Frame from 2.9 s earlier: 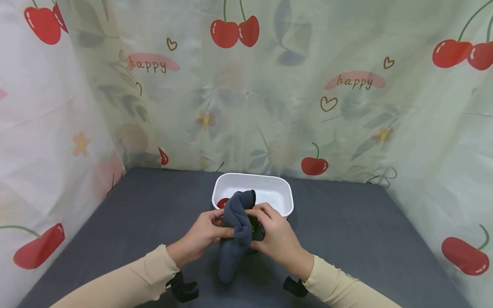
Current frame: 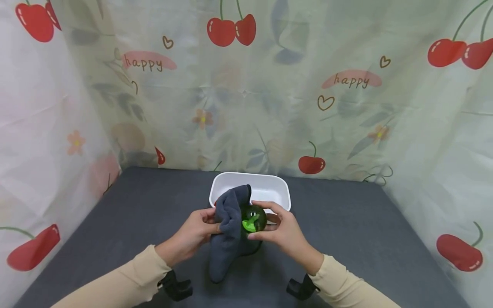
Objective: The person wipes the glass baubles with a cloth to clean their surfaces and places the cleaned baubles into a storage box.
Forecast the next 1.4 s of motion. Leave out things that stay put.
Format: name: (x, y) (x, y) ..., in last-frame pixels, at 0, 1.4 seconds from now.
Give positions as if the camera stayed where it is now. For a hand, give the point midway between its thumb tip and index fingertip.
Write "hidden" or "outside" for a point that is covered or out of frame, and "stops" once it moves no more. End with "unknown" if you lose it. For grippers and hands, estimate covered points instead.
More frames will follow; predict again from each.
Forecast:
green glass bauble: (254, 219) (265, 200)
dark gray cloth: (229, 230) (187, 233)
left hand: (231, 217) (191, 223)
right hand: (250, 217) (262, 199)

